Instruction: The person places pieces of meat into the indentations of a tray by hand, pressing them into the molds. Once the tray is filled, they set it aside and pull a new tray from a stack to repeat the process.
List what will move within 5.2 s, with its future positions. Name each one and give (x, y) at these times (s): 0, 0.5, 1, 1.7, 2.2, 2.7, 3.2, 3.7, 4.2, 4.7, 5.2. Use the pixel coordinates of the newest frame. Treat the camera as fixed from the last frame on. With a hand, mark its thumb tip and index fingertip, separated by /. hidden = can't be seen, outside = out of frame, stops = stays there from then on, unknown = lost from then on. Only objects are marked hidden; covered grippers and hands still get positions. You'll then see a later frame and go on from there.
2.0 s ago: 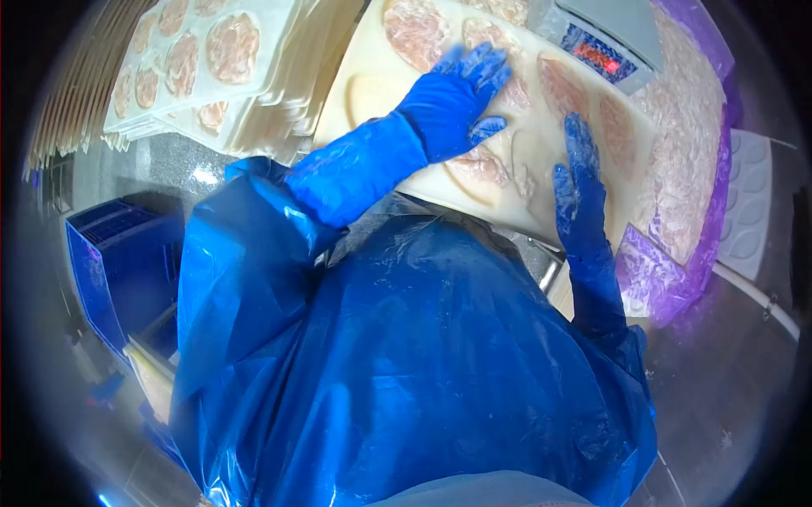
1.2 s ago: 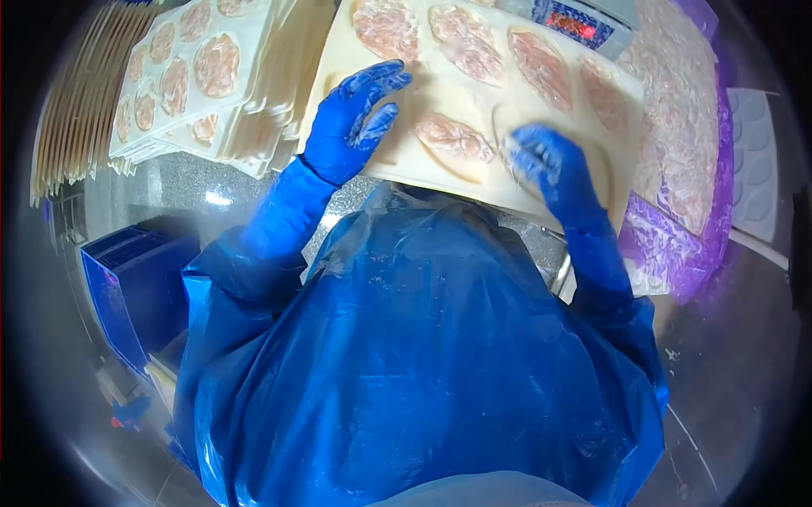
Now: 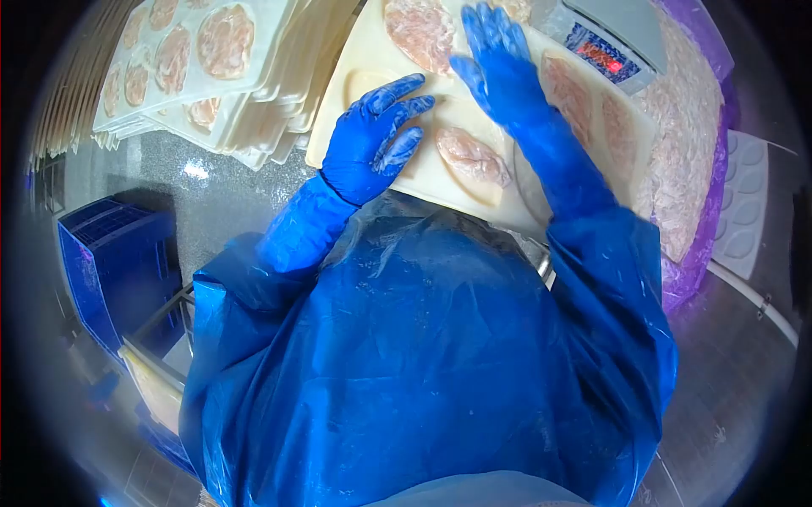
raw chicken piece: (473, 157) (473, 157) (473, 157) (477, 158) (485, 143) (477, 122) (477, 150) (470, 142) (460, 140) (449, 132) (449, 132)
left hand: (411, 130)/(429, 102) (481, 91)/(495, 42) (512, 90)/(529, 46) (470, 158)/(470, 138) (456, 118)/(460, 95) (463, 93)/(463, 73) (462, 215)/(472, 207) (429, 139)/(465, 121) (481, 199)/(512, 159) (498, 187)/(501, 145) (490, 173)/(505, 146)
right hand: (466, 57)/(471, 13) (513, 148)/(523, 99) (567, 187)/(582, 150) (497, 172)/(499, 165) (534, 167)/(530, 147) (511, 94)/(518, 85) (500, 162)/(491, 145) (491, 210)/(489, 182) (560, 206)/(568, 188) (624, 177)/(633, 173) (656, 184)/(654, 175)

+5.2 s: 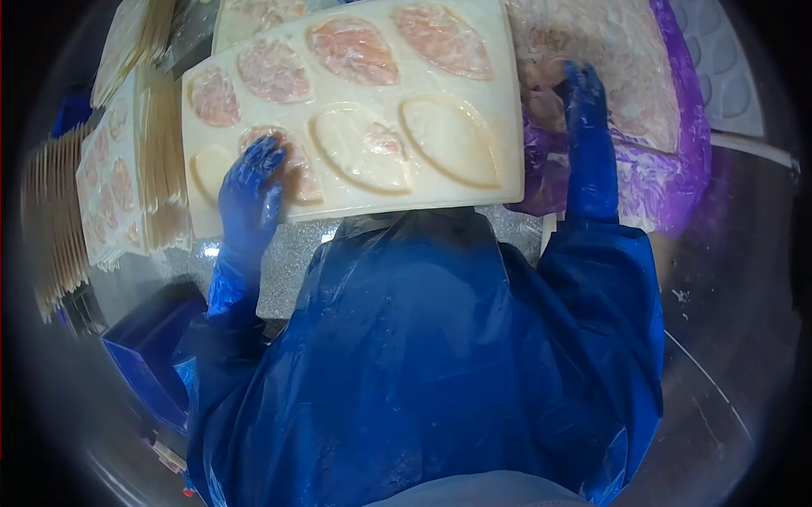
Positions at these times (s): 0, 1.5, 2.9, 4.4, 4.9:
left hand: (279, 182)/(283, 150) (430, 189)/(461, 149) (310, 159)/(334, 134) (262, 176)/(242, 126) (337, 220)/(334, 159)
right hand: (571, 65)/(564, 57) (541, 61)/(552, 50) (381, 137)/(368, 115) (313, 148)/(295, 105) (373, 221)/(369, 172)

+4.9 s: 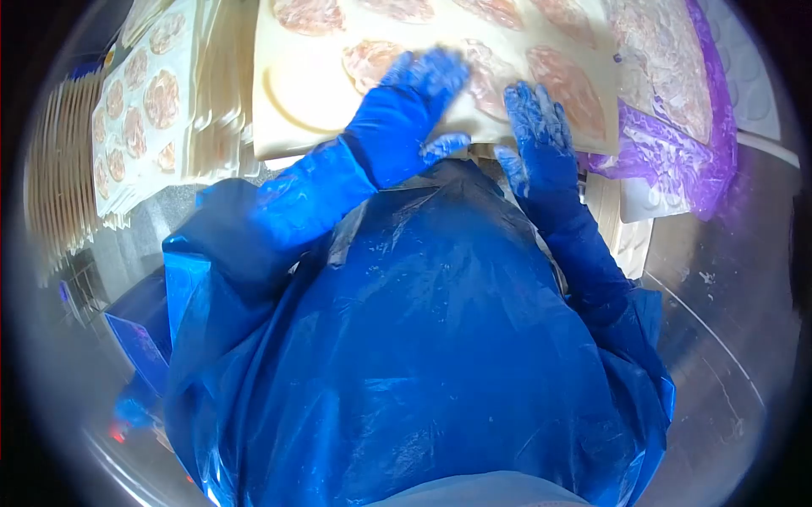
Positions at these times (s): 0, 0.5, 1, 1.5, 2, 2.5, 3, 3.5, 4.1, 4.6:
raw chicken piece: hidden hidden hidden hidden (493, 3) (315, 94) (315, 95) (302, 95) (286, 73) (302, 90)
left hand: (463, 142)/(475, 78) (499, 134)/(515, 68) (502, 136)/(508, 69) (498, 120)/(514, 62) outside (266, 95)/(265, 68) (287, 118)/(305, 90) (274, 118)/(280, 96) (373, 92)/(346, 37) (381, 87)/(368, 45)
right hand: (495, 152)/(507, 98) (647, 78)/(652, 71) (620, 28)/(628, 34) (658, 41)/(653, 32) outside (296, 61)/(294, 46) (311, 89)/(297, 73) (333, 124)/(304, 97) (661, 86)/(655, 70) (639, 68)/(635, 59)

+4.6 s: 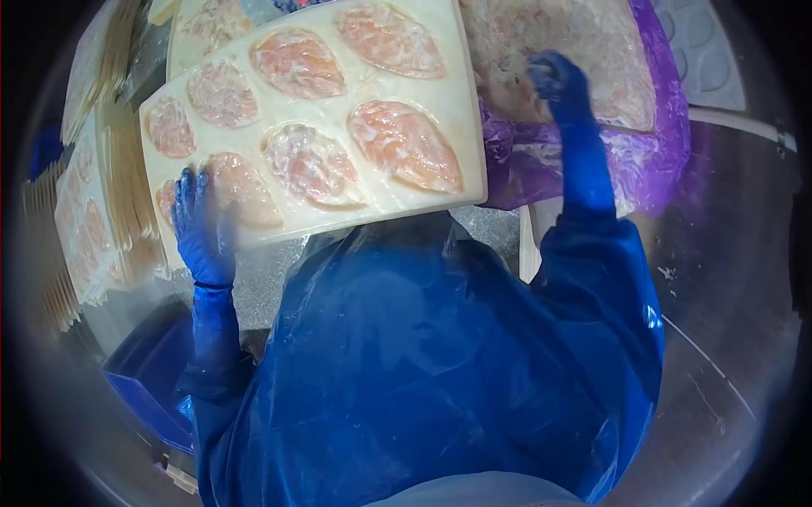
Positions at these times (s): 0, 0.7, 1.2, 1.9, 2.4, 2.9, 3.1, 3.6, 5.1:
left hand: (225, 206)/(206, 170) (220, 214)/(198, 185) (329, 248)/(331, 204) (356, 234)/(367, 201) (349, 232)/(357, 202) (337, 219)/(308, 165) (405, 237)/(405, 166) (391, 235)/(390, 162) (133, 221)/(142, 182)
right hand: (536, 68)/(531, 57) (339, 187)/(325, 175) (362, 195)/(355, 182) (389, 194)/(383, 179) (452, 183)/(442, 172) (449, 225)/(422, 195) (435, 230)/(407, 206) (512, 89)/(507, 77) (252, 209)/(233, 190)

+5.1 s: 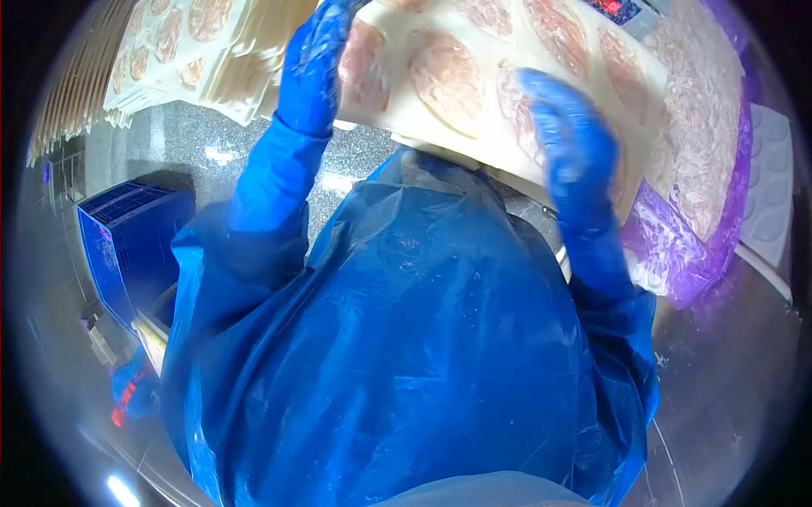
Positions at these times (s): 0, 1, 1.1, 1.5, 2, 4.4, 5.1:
white plastic mold tray: (488, 61) (488, 61) (488, 61) (496, 63) (488, 53) outside outside
left hand: (342, 8)/outside (427, 100)/(442, 39) (427, 95)/(440, 32) (324, 74)/(298, 43) (324, 74)/(291, 46) unknown
right hand: (537, 112)/(530, 82) (492, 125)/(509, 67) (503, 121)/(512, 68) (658, 64)/(659, 52) (653, 51)/(654, 51) (686, 44)/(676, 27) outside/(259, 1)

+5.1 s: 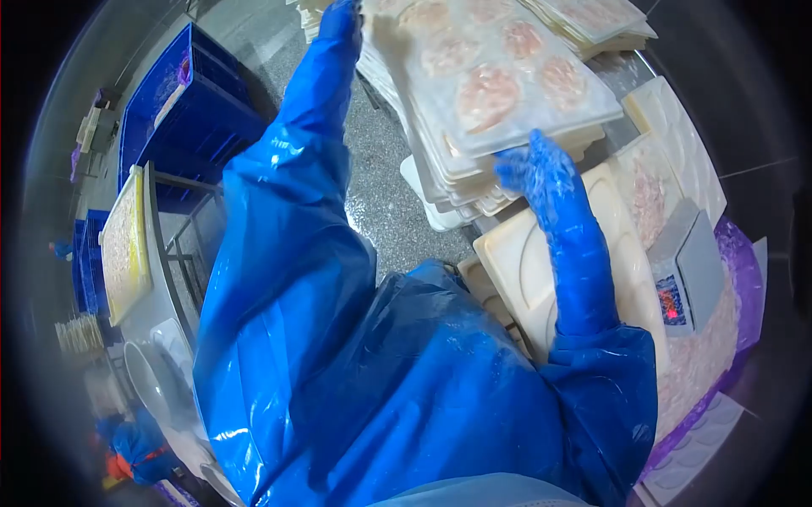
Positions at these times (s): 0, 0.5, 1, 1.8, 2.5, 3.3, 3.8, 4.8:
white plastic mold tray: (488, 53) (432, 24) stops
raw chicken piece: hidden hidden (628, 429) (677, 426) (594, 329) (609, 305) (589, 259) (576, 203)
left hand: outside (652, 283)/(654, 274) (624, 431)/(640, 427) (669, 427)/(690, 411) (594, 324)/(614, 316) (599, 307)/(614, 297) (599, 251)/(610, 244) (568, 179)/(576, 177)
right hand: (530, 140)/(512, 136) (656, 393)/(650, 379) (624, 426)/(640, 436) (664, 428)/(686, 423) (596, 339)/(607, 336) (620, 313)/(629, 295) (601, 272)/(602, 254) (561, 252)/(566, 231)

